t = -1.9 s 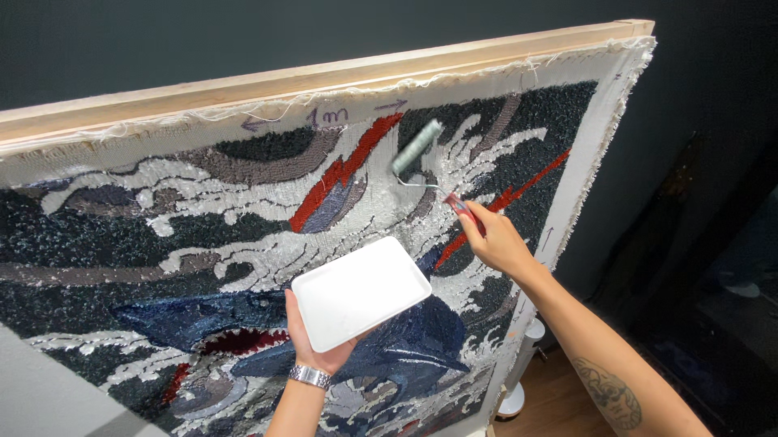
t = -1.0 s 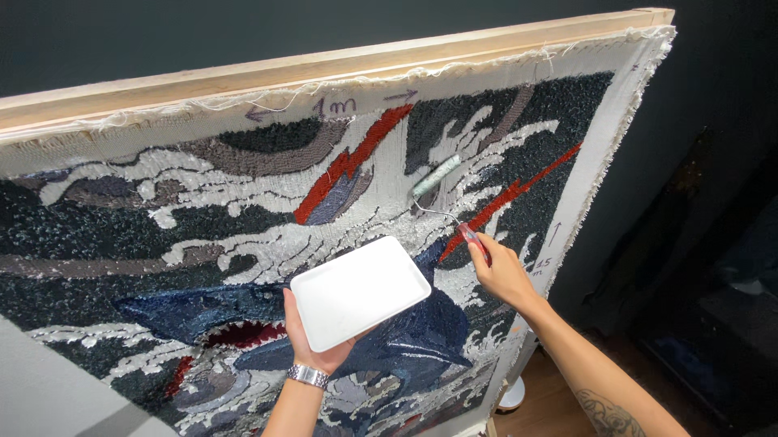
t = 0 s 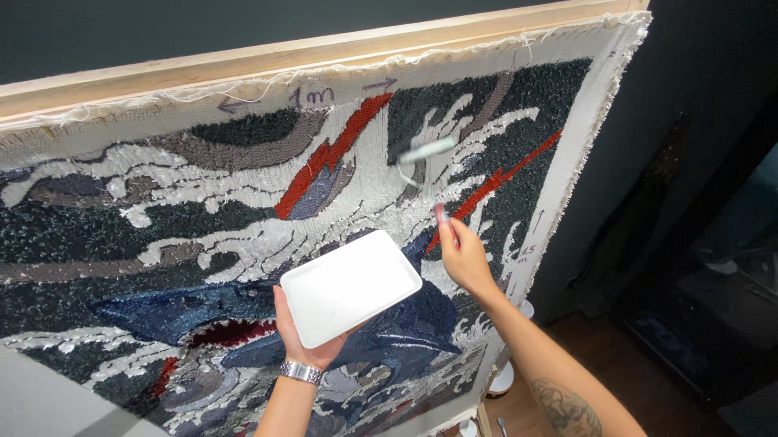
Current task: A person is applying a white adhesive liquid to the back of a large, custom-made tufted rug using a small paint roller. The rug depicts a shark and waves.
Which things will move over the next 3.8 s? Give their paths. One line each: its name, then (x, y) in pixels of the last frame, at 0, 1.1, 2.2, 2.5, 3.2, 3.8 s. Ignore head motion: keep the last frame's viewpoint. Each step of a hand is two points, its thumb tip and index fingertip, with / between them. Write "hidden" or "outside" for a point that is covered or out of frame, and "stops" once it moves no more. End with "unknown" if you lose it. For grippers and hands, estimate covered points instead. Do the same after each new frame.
white rectangular tray: (350, 288) (354, 287) (367, 283) (371, 279) (375, 277) (394, 271)
small paint roller with red handle: (432, 195) (451, 181) (465, 194) (470, 165) (471, 175) (485, 222)
left hand: (272, 288)/(324, 263) (272, 281)/(329, 265) (289, 277)/(343, 258) (295, 273)/(350, 255) (297, 272)/(352, 251) (319, 261)/(374, 250)
right hand: (441, 225)/(437, 242) (458, 216)/(452, 212) (471, 222)/(467, 238) (476, 196)/(464, 201) (477, 202)/(473, 220) (520, 248)/(519, 246)

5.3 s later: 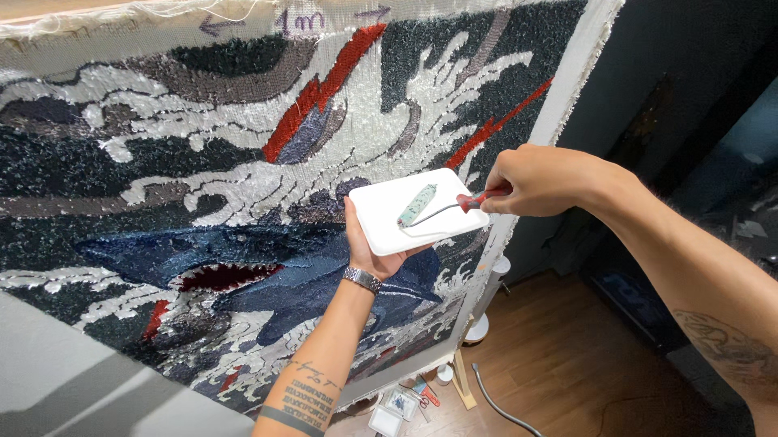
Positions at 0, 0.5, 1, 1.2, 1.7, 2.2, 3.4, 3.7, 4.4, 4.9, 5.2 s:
white rectangular tray: (417, 211) (419, 212) (420, 207) (422, 205) (423, 204) (426, 196) (417, 204) stops
small paint roller with red handle: (452, 205) (458, 206) (492, 180) (495, 176) (501, 177) (501, 166) (520, 92) (521, 96) (514, 113) (507, 127) (515, 129)
left hand: (342, 195)/(402, 192) (348, 192)/(405, 190) (348, 193)/(407, 183) (349, 192)/(408, 183) (352, 183)/(403, 182) (355, 173)/(410, 174) (349, 184)/(396, 187) (347, 183)/(394, 186) (348, 187)/(393, 189) stops
right hand: (493, 203)/(518, 216) (497, 205)/(511, 218) (531, 191)/(548, 226) (537, 194)/(533, 224) (538, 192)/(526, 230) (532, 189)/(516, 217) (539, 108)/(521, 134) (538, 116)/(522, 140) (532, 131)/(515, 154) (524, 145)/(509, 167) (532, 148)/(517, 171)

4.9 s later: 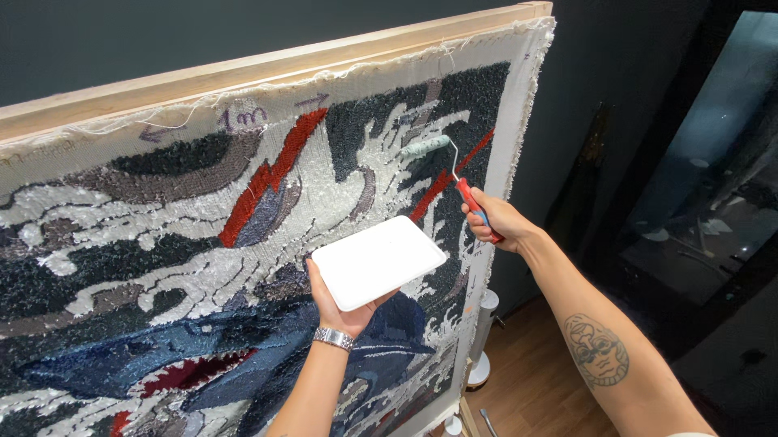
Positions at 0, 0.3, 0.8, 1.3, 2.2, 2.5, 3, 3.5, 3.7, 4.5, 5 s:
white rectangular tray: (378, 262) (377, 263) (375, 263) (367, 266) (365, 264) (364, 268) (354, 272) stops
small paint roller with red handle: (455, 174) (461, 175) (449, 154) (448, 140) (449, 143) (459, 130) (484, 110) (478, 106) (469, 108) (421, 116) (466, 139)
left hand: (306, 254)/(354, 247) (305, 255)/(354, 247) (303, 256)/(350, 247) (295, 258)/(344, 249) (290, 258)/(341, 247) (290, 261)/(341, 251) (280, 269)/(329, 256) (274, 281)/(329, 255) (271, 282)/(325, 255) (271, 278)/(324, 261) (275, 278)/(328, 253)
right hand: (472, 188)/(463, 210) (480, 190)/(470, 213) (465, 168)/(453, 192) (465, 156)/(452, 180) (465, 159)/(455, 185) (483, 140)/(491, 169) (513, 114)/(515, 122) (502, 110)/(508, 115) (492, 110)/(499, 118) (447, 125)/(449, 131) (483, 154)/(476, 182)

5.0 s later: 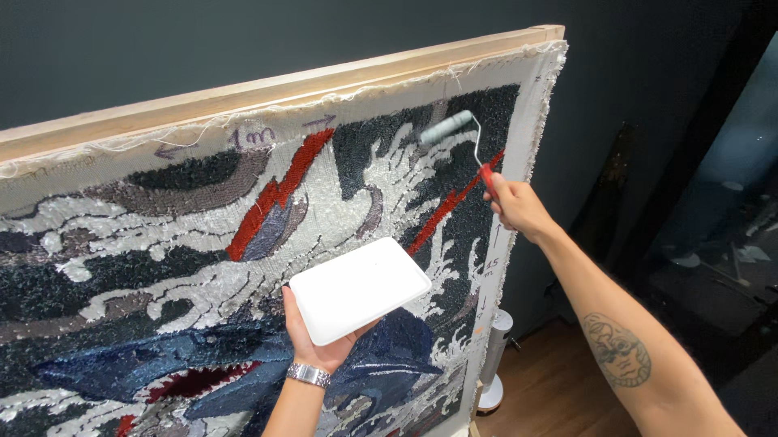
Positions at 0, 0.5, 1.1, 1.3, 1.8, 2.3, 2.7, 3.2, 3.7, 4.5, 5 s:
white rectangular tray: (359, 290) (358, 288) (351, 287) (352, 289) (352, 289) (344, 291) (339, 294) (337, 297) (339, 301) (334, 304) (347, 300)
small paint roller with red handle: (478, 158) (460, 155) (447, 169) (441, 177) (442, 162) (429, 189) (436, 240) (424, 233) (411, 206) (411, 241) (459, 257)
left hand: (282, 289)/(336, 267) (281, 286)/(336, 266) (276, 286)/(332, 265) (275, 288)/(330, 267) (277, 288)/(329, 268) (267, 292)/(322, 268) (259, 298)/(317, 272) (257, 294)/(313, 276) (259, 298)/(315, 280) (250, 304)/(310, 283) (265, 298)/(324, 280)
right hand: (494, 173)/(487, 201) (472, 171)/(459, 198) (455, 188)/(438, 212) (450, 196)/(436, 219) (450, 181)/(433, 205) (436, 207)/(428, 233) (443, 255)/(449, 279) (431, 252)/(432, 276) (417, 227)/(417, 253) (418, 260)/(419, 285) (482, 263)/(490, 290)

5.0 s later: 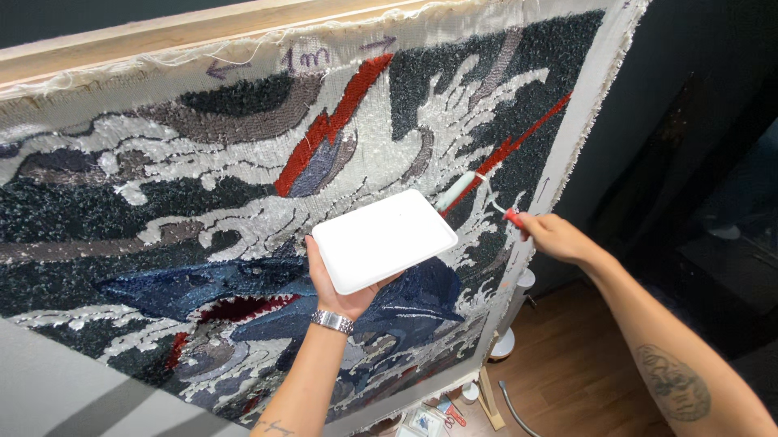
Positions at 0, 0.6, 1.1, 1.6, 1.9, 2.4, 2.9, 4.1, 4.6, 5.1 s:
white rectangular tray: (384, 240) (411, 239) (423, 243) (438, 236) (451, 232) (449, 229) (453, 212) (452, 212) (449, 213) (446, 218)
small paint roller with red handle: (496, 206) (461, 207) (470, 216) (504, 207) (513, 204) (512, 205) (522, 189) (561, 91) (567, 87) (557, 94)
left hand: (304, 233)/(361, 219) (333, 222)/(391, 211) (346, 226)/(406, 219) (366, 221)/(426, 205) (377, 217)/(431, 204) (378, 206)/(431, 204) (383, 190)/(435, 188) (382, 194)/(431, 193) (379, 195)/(426, 194) (376, 199)/(424, 197)
right hand: (520, 213)/(525, 242) (491, 217)/(501, 208) (503, 215)/(513, 221) (533, 214)/(572, 235) (552, 207)/(548, 242) (550, 215)/(540, 243) (554, 205)/(546, 231) (583, 110)/(571, 131) (589, 107)/(579, 127) (579, 111)/(569, 128)

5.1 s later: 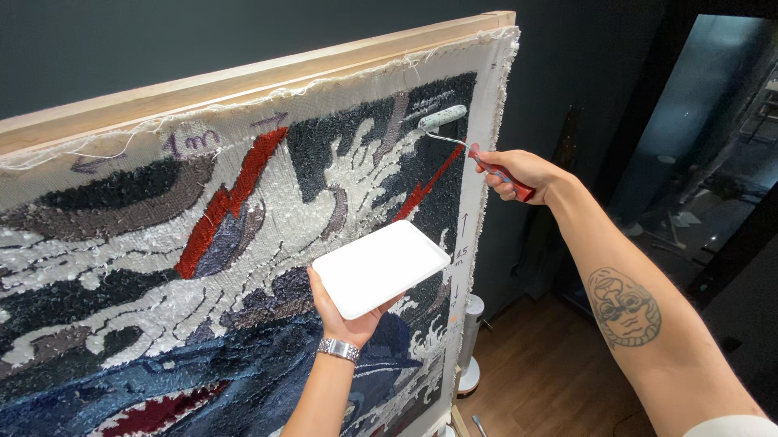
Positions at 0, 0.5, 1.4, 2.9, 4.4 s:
white rectangular tray: (381, 268) (384, 271) (376, 276) (376, 276) (369, 281)
small paint roller with red handle: (459, 142) (462, 165) (452, 181) (461, 153) (468, 138)
left hand: (306, 261)/(356, 251) (309, 262)/(360, 252) (300, 268)/(352, 259) (300, 271)/(350, 260) (292, 283)/(347, 259)
right hand: (481, 155)/(476, 170) (479, 175)/(479, 190) (465, 189)/(467, 203) (479, 185)/(483, 176) (499, 149)/(505, 141)

